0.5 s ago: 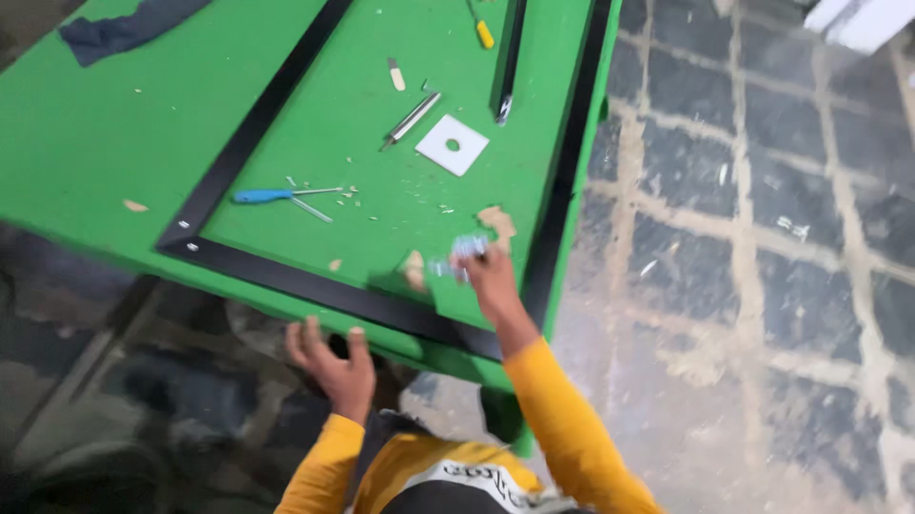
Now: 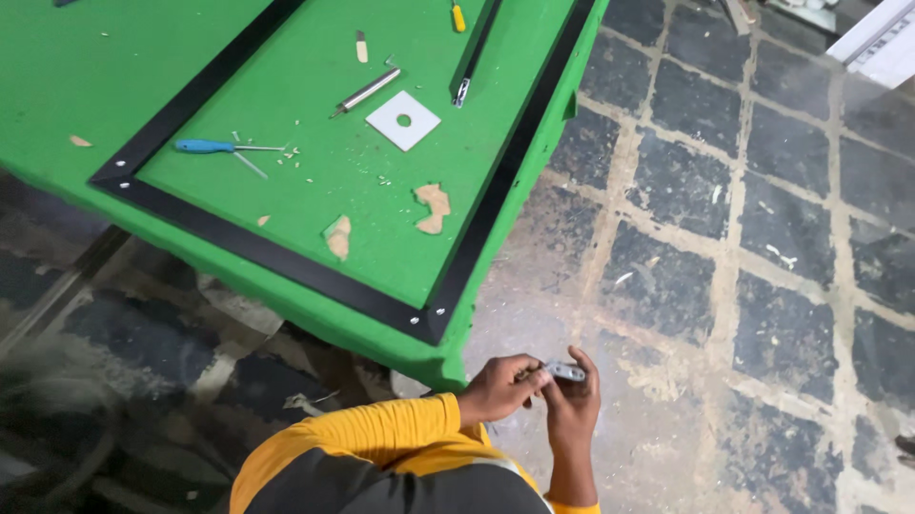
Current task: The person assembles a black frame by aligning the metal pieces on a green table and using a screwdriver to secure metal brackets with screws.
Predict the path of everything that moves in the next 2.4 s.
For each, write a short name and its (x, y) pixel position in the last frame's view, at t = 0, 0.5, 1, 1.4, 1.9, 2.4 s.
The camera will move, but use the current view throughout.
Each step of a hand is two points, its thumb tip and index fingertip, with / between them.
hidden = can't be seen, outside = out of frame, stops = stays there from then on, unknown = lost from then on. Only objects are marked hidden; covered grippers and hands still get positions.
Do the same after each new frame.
silver metal hinge bracket: (563, 371) (618, 289) (658, 222) (635, 153) (557, 76) (516, 77)
blue-handled screwdriver: (224, 147) (224, 147) (224, 147) (224, 147) (224, 147) (145, 155)
left hand: (545, 375)/(544, 375) (616, 290)/(611, 293) (658, 216)/(657, 213) (637, 146)/(628, 138) (478, 112)/(473, 116) (209, 149)/(196, 167)
right hand: (544, 374)/(564, 351) (610, 304)/(621, 280) (652, 230)/(651, 215) (633, 149)/(625, 150) (562, 71)/(557, 69) (519, 72)/(513, 72)

